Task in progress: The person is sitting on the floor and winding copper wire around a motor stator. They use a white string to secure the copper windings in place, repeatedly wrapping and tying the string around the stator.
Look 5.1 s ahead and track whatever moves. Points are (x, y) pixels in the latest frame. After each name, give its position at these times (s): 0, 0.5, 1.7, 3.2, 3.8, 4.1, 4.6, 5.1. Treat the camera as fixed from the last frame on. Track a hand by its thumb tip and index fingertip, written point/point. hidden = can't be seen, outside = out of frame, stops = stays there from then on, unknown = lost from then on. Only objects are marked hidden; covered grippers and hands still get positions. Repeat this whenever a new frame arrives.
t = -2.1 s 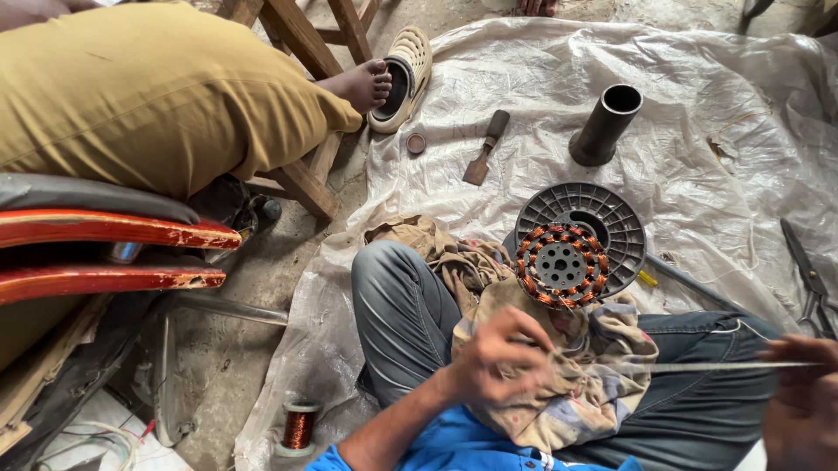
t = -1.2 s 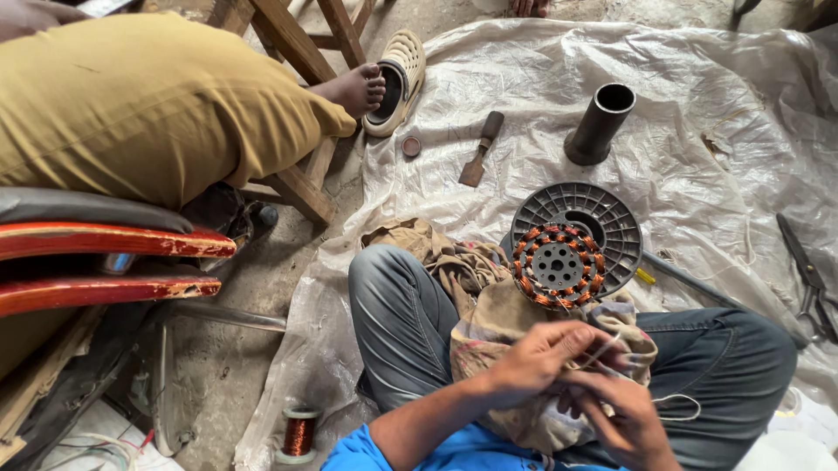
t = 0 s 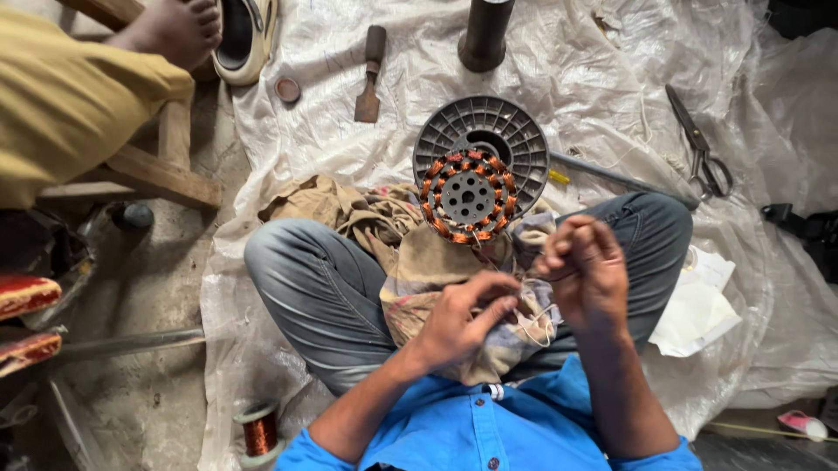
white string: (534, 314) (517, 310) (516, 303) (510, 283) (513, 286) (518, 294) (505, 299) (477, 284)
left hand: (510, 304)/(515, 289) (484, 270)/(481, 254) (483, 264)/(459, 251) (433, 255)/(428, 262) (419, 245)/(415, 244) (460, 258)/(456, 237) (463, 253)/(459, 243) (478, 307)/(492, 308)
right hand: (586, 237)/(572, 223) (500, 273)/(491, 258) (516, 266)/(525, 258) (485, 207)/(483, 200) (482, 208)/(477, 198) (480, 217)/(480, 207) (472, 261)/(465, 249) (498, 297)/(488, 281)

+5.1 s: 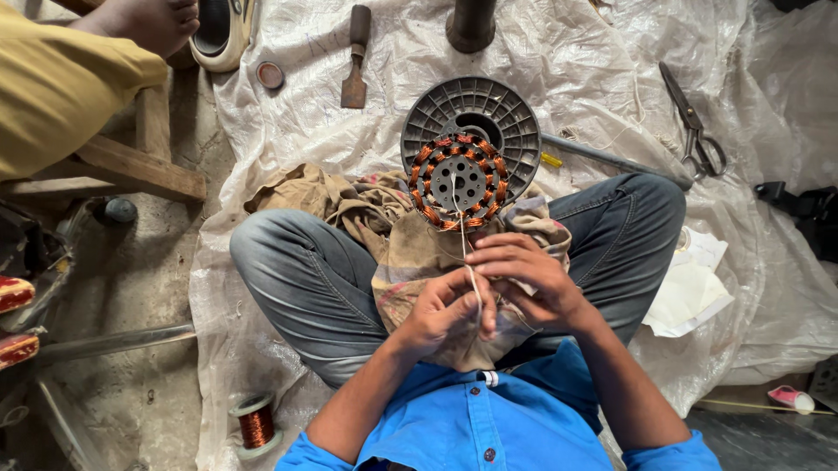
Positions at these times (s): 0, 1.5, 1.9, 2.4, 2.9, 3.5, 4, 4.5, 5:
white string: (471, 275) (495, 227) (552, 213) (546, 210) (548, 210) (560, 208) (576, 206) (599, 206) (551, 250)
left hand: (473, 298)/(487, 299) (439, 267)/(461, 259) (439, 237)/(465, 232) (434, 164)/(422, 156) (453, 237)/(450, 219) (449, 236)/(453, 209) stops
right hand: (493, 287)/(482, 271) (500, 232)/(514, 216) (462, 244)/(461, 231) (470, 233)/(473, 224) (455, 208)/(455, 197) (455, 199)/(458, 186) (485, 209)/(505, 183) (754, 202)/(741, 209) (462, 268)/(462, 253)

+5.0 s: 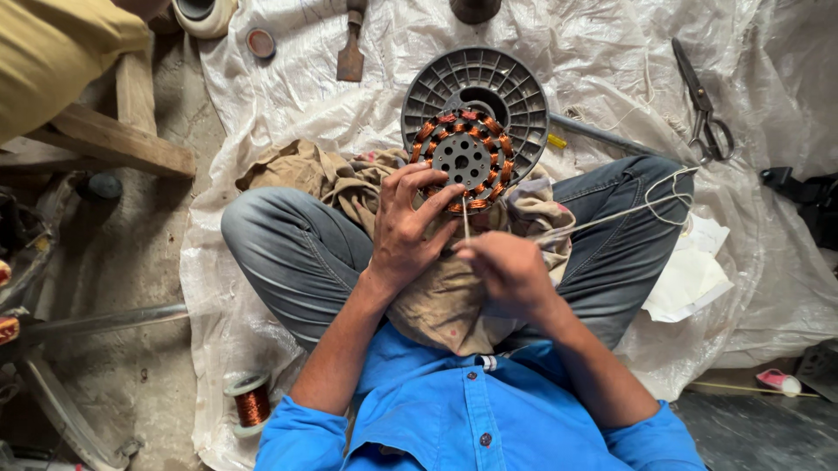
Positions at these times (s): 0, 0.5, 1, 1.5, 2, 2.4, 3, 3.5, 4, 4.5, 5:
white string: (557, 235) (554, 245) (546, 243) (524, 261) (480, 291) (487, 223) (496, 221) (510, 274) (476, 268) (490, 268) (487, 263)
left hand: (456, 224)/(459, 189) (451, 219)/(458, 196) (452, 223)/(455, 198) (478, 287)/(481, 274) (472, 279)/(461, 260) (417, 254)/(434, 256) (493, 283)/(480, 240) (491, 313)/(500, 296) (457, 270)/(450, 227) (485, 283)/(484, 266) (500, 301)/(498, 283)
right hand: (463, 252)/(463, 237) (463, 271)/(454, 253) (461, 282)/(447, 265) (564, 249)/(559, 243) (620, 230)/(633, 190) (588, 212)/(576, 179) (497, 302)/(483, 243) (610, 187)/(611, 173) (549, 226)/(547, 218) (534, 267)/(533, 254) (535, 270)/(534, 257)

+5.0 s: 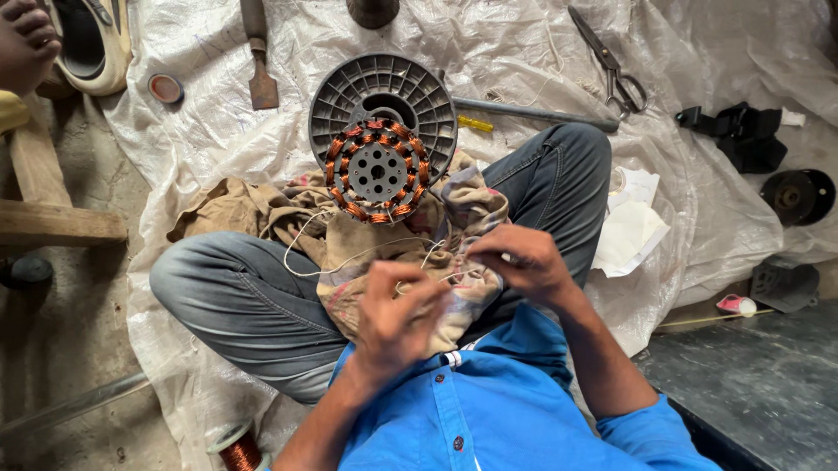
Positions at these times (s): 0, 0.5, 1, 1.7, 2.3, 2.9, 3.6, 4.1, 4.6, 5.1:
white string: (435, 262) (419, 267) (419, 267) (419, 267) (419, 267) (419, 267) (419, 267) (426, 257) (384, 246) (419, 268)
small white ball of thread: hidden hidden (591, 87) (459, 106) hidden hidden hidden hidden hidden hidden
left hand: (447, 298)/(439, 282) outside/(514, 457) (476, 449)/(484, 440) (456, 123)/(460, 85) outside outside (150, 24)/(136, 3) (410, 268)/(407, 256) (443, 280)/(433, 239) (402, 256)/(405, 245)
right hand: (479, 259)/(474, 247) (576, 148)/(577, 153) (584, 89)/(588, 71) (508, 127)/(518, 91) (479, 166)/(483, 151) (478, 170)/(482, 155) (479, 167)/(473, 147) (457, 230)/(451, 213) (461, 237)/(444, 226) (423, 241)/(425, 223)

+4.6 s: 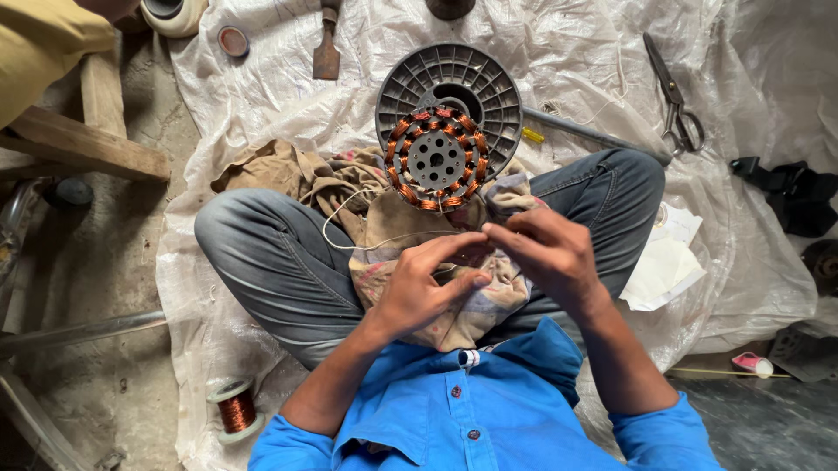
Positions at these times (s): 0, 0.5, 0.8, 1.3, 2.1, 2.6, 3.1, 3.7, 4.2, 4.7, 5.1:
white string: (426, 235) (457, 263) (459, 264) (459, 264) (459, 268) (457, 266) (458, 264) (457, 264) (458, 263) (457, 227) (443, 247)
left hand: (483, 279)/(481, 237) (445, 249)/(449, 239) (437, 223)/(432, 219) (436, 224)/(428, 221) (443, 226)/(439, 223) (439, 231)/(438, 227) (432, 220)/(421, 203) (431, 216)/(422, 199) (439, 218)/(434, 204) (457, 249)/(462, 242) (461, 278)/(473, 281)
right hand: (505, 241)/(492, 227) (470, 238)/(477, 220) (477, 205)/(484, 198) (466, 175)/(470, 171) (466, 181)/(471, 178) (467, 181)/(472, 181) (459, 156)/(461, 154) (465, 159)/(474, 172) (453, 174)/(458, 174) (451, 299)/(455, 283) (475, 265)/(466, 249)

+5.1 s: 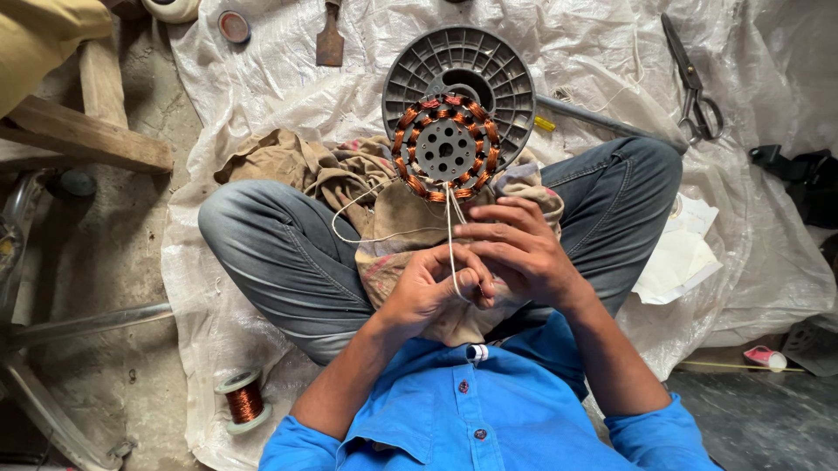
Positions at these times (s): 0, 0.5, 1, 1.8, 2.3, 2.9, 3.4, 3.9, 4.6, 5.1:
white string: (452, 242) (510, 194) (490, 194) (558, 210) (553, 198) (555, 198) stops
left hand: (471, 275)/(483, 277) (454, 257)/(467, 246) (366, 216)/(368, 219) (430, 234)/(444, 240) (406, 110)/(394, 95) (444, 208)/(447, 180) (442, 210)/(442, 181) stops
right hand: (485, 261)/(476, 245) (700, 145)/(731, 126) (611, 206)/(595, 201) (448, 220)/(446, 203) (459, 207)/(462, 201) (453, 215)/(456, 204) (454, 173)/(455, 168) (465, 196)/(468, 189) (451, 188)/(453, 181) (439, 164)/(447, 157)

